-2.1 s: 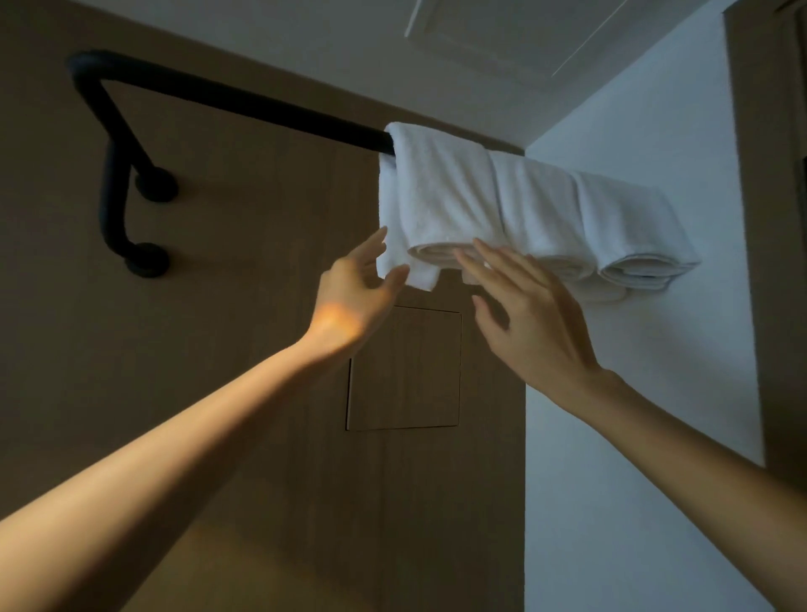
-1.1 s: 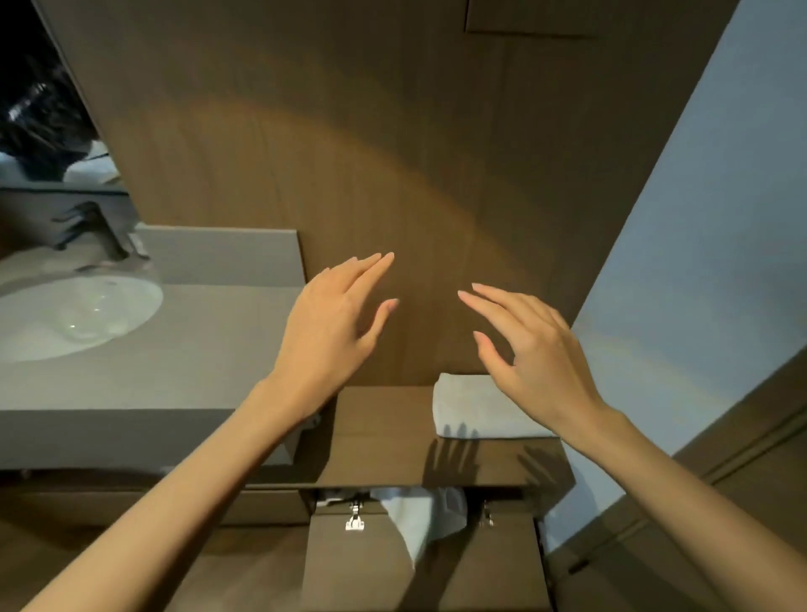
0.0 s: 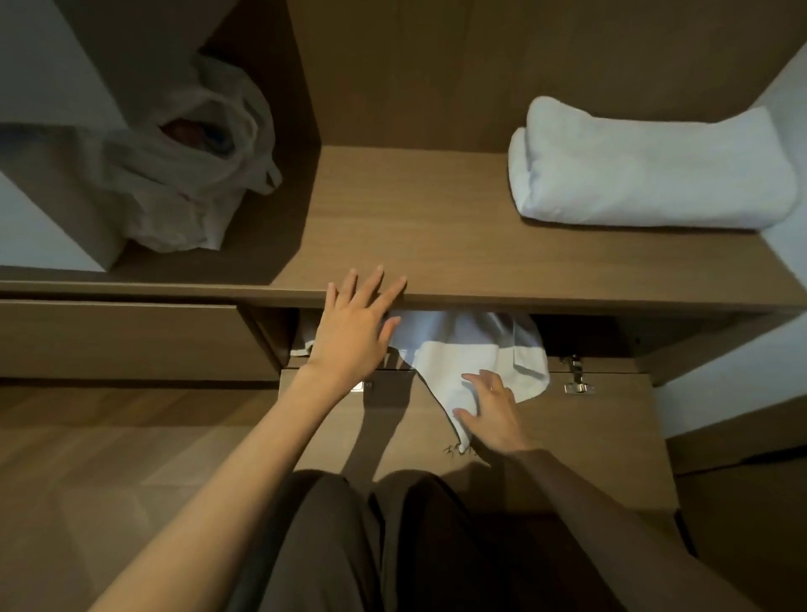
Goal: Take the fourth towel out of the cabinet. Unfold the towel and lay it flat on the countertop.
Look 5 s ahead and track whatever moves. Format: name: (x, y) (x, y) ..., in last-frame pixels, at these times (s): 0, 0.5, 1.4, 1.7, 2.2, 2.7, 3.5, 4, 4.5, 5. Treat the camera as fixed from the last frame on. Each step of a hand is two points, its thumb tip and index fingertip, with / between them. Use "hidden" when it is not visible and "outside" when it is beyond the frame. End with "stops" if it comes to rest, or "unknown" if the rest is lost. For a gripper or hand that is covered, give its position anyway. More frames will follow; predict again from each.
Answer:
white hand towel: (469, 357) (471, 351) (528, 337) (525, 302) hidden hidden hidden hidden hidden hidden
left hand: (397, 312)/(401, 267) (413, 326)/(405, 269) (498, 341)/(481, 295) (441, 312)/(456, 291) (462, 11)/outside unknown
right hand: (454, 408)/(463, 375) (486, 394)/(475, 377) (580, 263)/(560, 252) (595, 218)/(579, 199) unknown

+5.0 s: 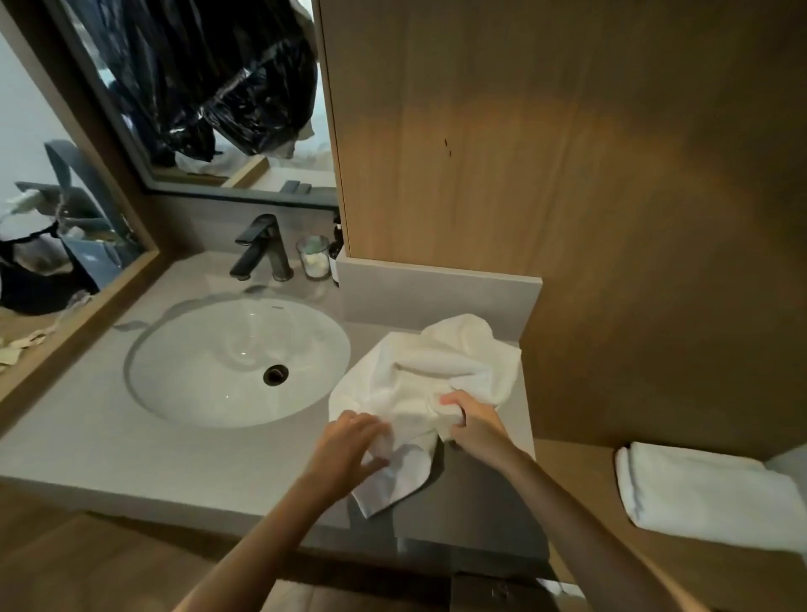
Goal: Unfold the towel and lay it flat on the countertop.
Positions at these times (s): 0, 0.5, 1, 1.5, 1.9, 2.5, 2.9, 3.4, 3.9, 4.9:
white hand towel: (419, 391) (406, 387) (407, 377) (390, 503) (392, 515) outside outside outside outside outside
left hand: (390, 462)/(391, 431) (357, 328)/(352, 363) (363, 267)/(333, 320) (447, 371)/(443, 413) (495, 402)/(522, 401) (612, 528)/(644, 449) outside outside (591, 481)/(555, 452) (240, 449)/(245, 443)
right hand: (454, 425)/(443, 403) (521, 355)/(505, 350) (564, 289)/(574, 291) (464, 374)/(511, 363) (506, 397)/(507, 396) (646, 466)/(640, 461) outside outside outside (753, 497)/(717, 476)

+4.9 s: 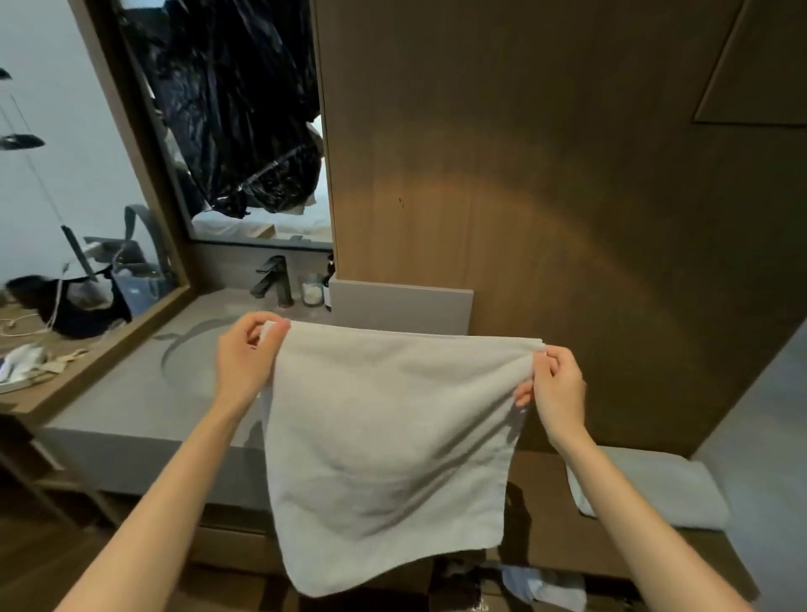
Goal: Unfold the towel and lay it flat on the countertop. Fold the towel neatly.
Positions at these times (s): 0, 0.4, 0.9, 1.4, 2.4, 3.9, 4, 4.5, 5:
white hand towel: (391, 442) (377, 416) (380, 397) (389, 419) (389, 419) (389, 419) (389, 419) (380, 412) (380, 416)
left hand: (284, 321)/(285, 322) (274, 323)/(272, 316) (316, 310)/(316, 311) (366, 346)/(370, 333) (374, 377)/(373, 369) (328, 412)/(331, 392) (328, 412)/(330, 395) (285, 467)/(267, 460) (275, 473)/(263, 496)
right hand: (542, 349)/(533, 348) (485, 338)/(480, 338) (472, 326)/(470, 330) (415, 351)/(424, 338) (389, 374)/(393, 362) (419, 420)/(425, 401) (417, 419)/(425, 400) (405, 450)/(400, 428) (406, 449)/(402, 428)

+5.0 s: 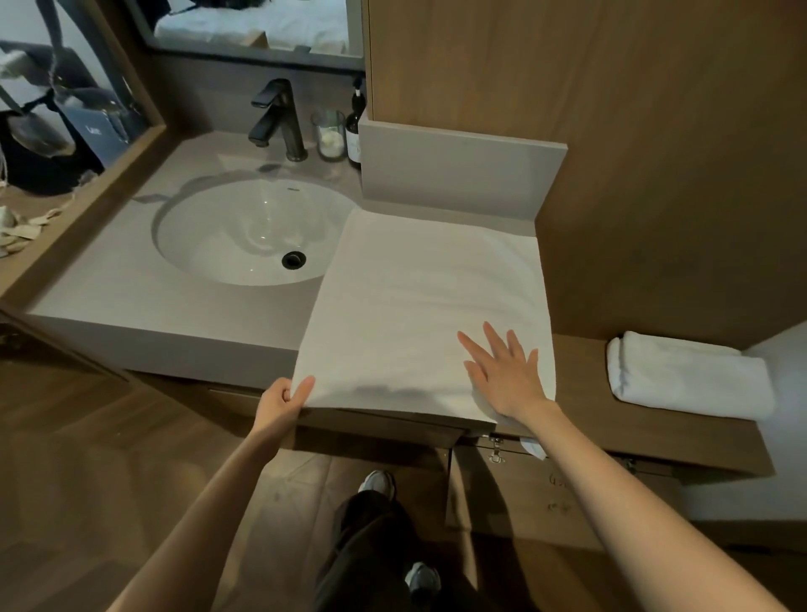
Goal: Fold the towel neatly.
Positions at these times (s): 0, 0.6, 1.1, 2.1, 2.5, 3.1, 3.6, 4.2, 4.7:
white hand towel: (431, 313) (433, 312) (430, 314) (427, 313) (425, 321) (425, 317) (440, 327) (571, 406) (703, 316)
left hand: (312, 377)/(301, 398) (408, 345)/(409, 317) (411, 345)/(412, 315) (509, 355)/(492, 332) (504, 350)/(497, 329) (532, 371)/(529, 379) (540, 336)/(565, 318) (605, 327)/(597, 320) (558, 202)/(570, 208)
right hand: (469, 358)/(461, 331) (462, 375)/(464, 340) (541, 388)/(555, 386) (518, 388)/(535, 394) (546, 397)/(544, 407) (553, 391)/(534, 399) (567, 395)/(566, 380) outside/(770, 370) outside

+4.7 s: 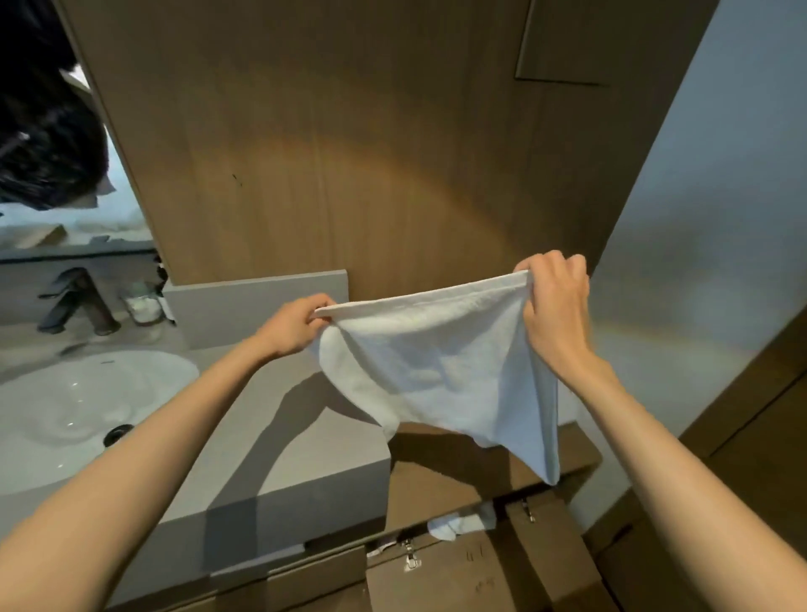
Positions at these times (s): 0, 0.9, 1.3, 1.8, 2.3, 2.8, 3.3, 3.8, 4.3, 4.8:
white hand towel: (451, 363) (273, 333) (280, 415) (289, 437) (289, 437) (292, 435) (286, 427) stops
left hand: (322, 318)/(333, 319) (112, 339)/(146, 324) (128, 519)/(171, 488) (225, 468)/(224, 441) (244, 448)/(246, 420) (270, 400)/(268, 379) (274, 390)/(269, 368) (273, 394)/(268, 370) (273, 393)/(269, 371) (228, 364)/(232, 342)
right hand: (530, 280)/(520, 281) (354, 326)/(346, 311) (356, 441)/(344, 440) (325, 463)/(324, 438) (325, 436)/(316, 425) (356, 357)/(366, 351) (352, 341)/(355, 323) (322, 362)/(315, 350) (327, 356)/(330, 342) (322, 353)/(327, 336)

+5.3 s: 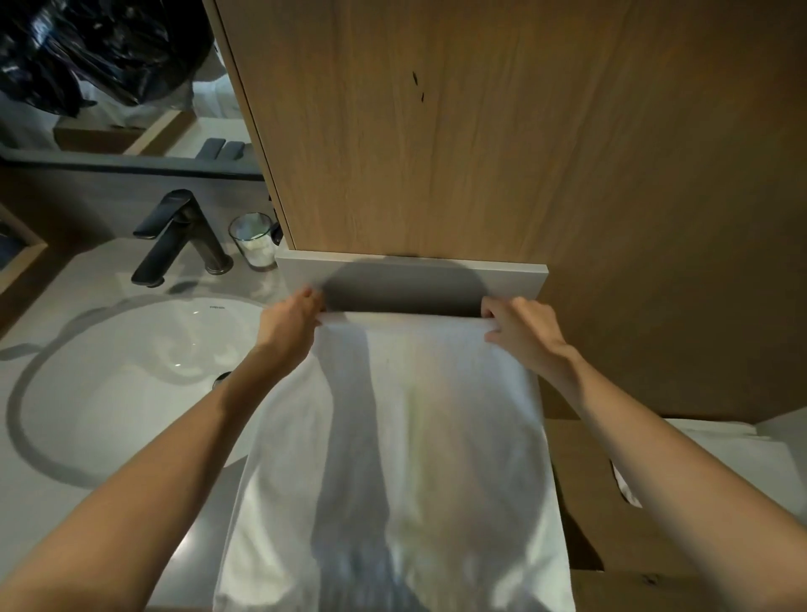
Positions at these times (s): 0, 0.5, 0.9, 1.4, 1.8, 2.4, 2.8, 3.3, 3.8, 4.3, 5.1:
white hand towel: (401, 457) (397, 455) (397, 472) (404, 464) (398, 461) (404, 467) (398, 475) stops
left hand: (319, 315)/(323, 305) (281, 350)/(294, 337) (268, 416)/(294, 395) (366, 415)/(370, 386) (406, 437)/(402, 391) (318, 431)/(338, 387) (283, 385)/(318, 339) (303, 477)/(323, 414) (328, 430)/(343, 394) (402, 427)/(404, 383) (339, 406)/(336, 356)
right hand: (487, 329)/(489, 323) (533, 356)/(527, 351) (548, 435)/(530, 421) (554, 407)/(545, 387) (539, 394)/(539, 382) (488, 450)/(469, 394) (532, 386)/(488, 341) (539, 483)/(485, 419) (482, 445)/(473, 406) (422, 437)/(419, 389) (466, 430)/(480, 376)

